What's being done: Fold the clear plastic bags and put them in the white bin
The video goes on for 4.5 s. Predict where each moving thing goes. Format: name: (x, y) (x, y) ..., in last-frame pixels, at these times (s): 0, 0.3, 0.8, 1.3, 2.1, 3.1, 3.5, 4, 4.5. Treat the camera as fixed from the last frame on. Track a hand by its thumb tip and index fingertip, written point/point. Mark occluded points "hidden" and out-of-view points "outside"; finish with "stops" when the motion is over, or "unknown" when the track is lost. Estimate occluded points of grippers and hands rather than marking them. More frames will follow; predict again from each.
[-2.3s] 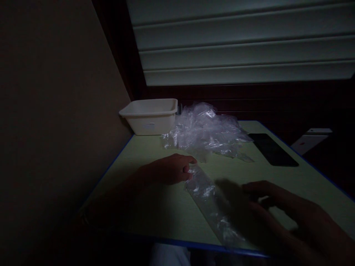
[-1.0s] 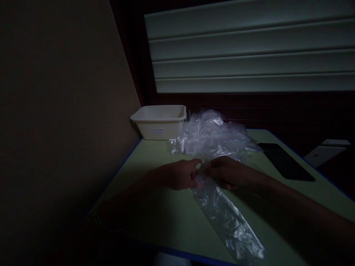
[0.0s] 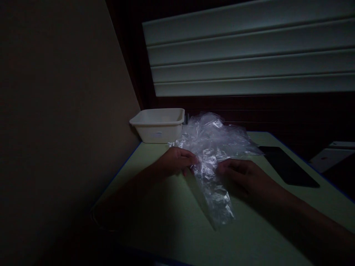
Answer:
clear plastic bag: (212, 188) (214, 184) (209, 178) (208, 179) (219, 192) (214, 179) (213, 175) (213, 175) (218, 177)
left hand: (199, 161)/(198, 165) (199, 161)/(196, 165) (196, 154)/(195, 156) (197, 155)/(196, 157) (204, 162)/(207, 163) (209, 166)/(209, 170) (208, 166)/(208, 168) (209, 167)/(209, 167) (205, 168)/(209, 168)
right hand: (218, 168)/(218, 173) (220, 167)/(221, 172) (215, 183)/(218, 186) (223, 169)/(218, 168) (222, 162)/(225, 165) (226, 162)/(222, 168) (226, 166)/(226, 164) (222, 170)/(224, 165) (224, 170)/(225, 166)

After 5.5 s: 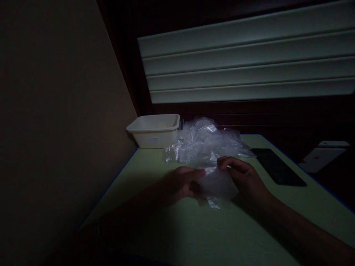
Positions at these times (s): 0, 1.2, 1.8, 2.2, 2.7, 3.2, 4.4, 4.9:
clear plastic bag: (216, 185) (205, 170) (205, 167) (208, 170) (206, 172) (207, 168) (215, 183) (218, 190)
left hand: (203, 169)/(209, 178) (207, 175)/(205, 172) (206, 175)/(202, 172) (207, 174)/(204, 168) (196, 159)/(195, 161) (208, 176)/(204, 182) (212, 189)/(207, 195) (214, 196)/(207, 202)
right hand: (221, 168)/(226, 170) (212, 173)/(215, 169) (209, 177)/(208, 177) (209, 177)/(209, 178) (209, 180)/(209, 184) (208, 178)/(210, 180) (220, 162)/(218, 174) (215, 171)/(214, 180)

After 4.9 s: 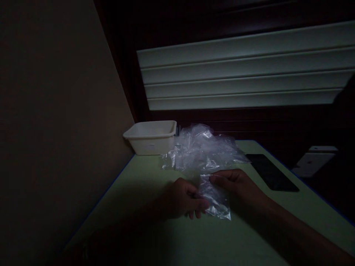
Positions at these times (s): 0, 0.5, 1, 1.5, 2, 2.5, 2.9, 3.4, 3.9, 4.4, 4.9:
clear plastic bag: (214, 197) (216, 201) (206, 183) (205, 180) (204, 178) (208, 177) (205, 183) (204, 186) stops
left hand: (211, 203)/(204, 210) (212, 208)/(204, 215) (203, 187)/(198, 194) (203, 187)/(198, 194) (202, 187)/(198, 194) (202, 184)/(200, 193) (196, 173)/(196, 175) (196, 175)/(197, 176) (197, 175)/(197, 177) (198, 175)/(198, 181) (197, 176)/(198, 181)
right hand: (211, 178)/(210, 187) (214, 169)/(209, 178) (210, 179)/(206, 187) (212, 176)/(213, 187) (211, 177)/(212, 187) (213, 174)/(216, 185) unknown

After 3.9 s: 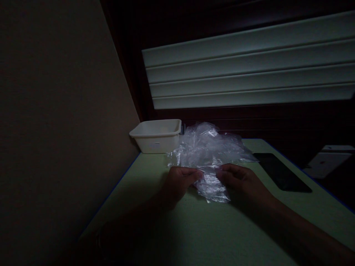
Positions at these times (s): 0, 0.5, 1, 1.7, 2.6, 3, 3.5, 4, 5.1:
left hand: (203, 173)/(203, 175) (204, 173)/(204, 179) (203, 174)/(204, 179) (204, 174)/(203, 169) (202, 172)/(203, 170) (203, 172)/(202, 166) (203, 175)/(204, 170) (204, 175)/(203, 167) (207, 178)/(204, 178)
right hand: (217, 172)/(217, 173) (218, 173)/(216, 176) (217, 173)/(212, 170) (218, 171)/(215, 170) (220, 173)/(215, 167) (220, 173)/(215, 167) (222, 174)/(219, 174) (219, 173)/(215, 167) (215, 175)/(210, 176)

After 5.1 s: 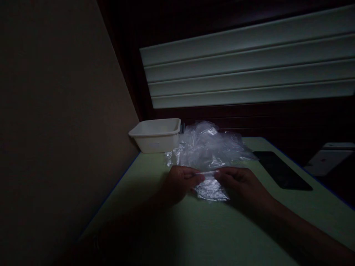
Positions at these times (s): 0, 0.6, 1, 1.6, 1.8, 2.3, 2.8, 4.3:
left hand: (206, 177)/(204, 177) (204, 175)/(204, 178) (205, 175)/(205, 178) (204, 174)/(203, 179) (204, 174)/(203, 177) (203, 175)/(204, 169) (202, 177)/(205, 172) (205, 177)/(206, 179)
right hand: (215, 174)/(209, 175) (214, 174)/(210, 177) (217, 170)/(212, 173) (218, 175)/(210, 170) (219, 174)/(212, 169) (220, 174)/(214, 169) (221, 176)/(218, 173) (215, 175)/(209, 173)

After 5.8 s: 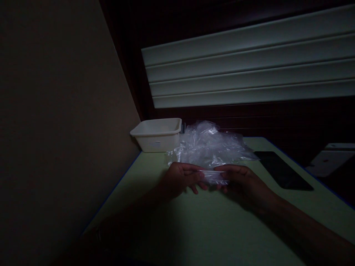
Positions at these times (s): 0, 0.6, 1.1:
left hand: (206, 175)/(206, 173) (207, 176)/(207, 181) (206, 177)/(206, 178)

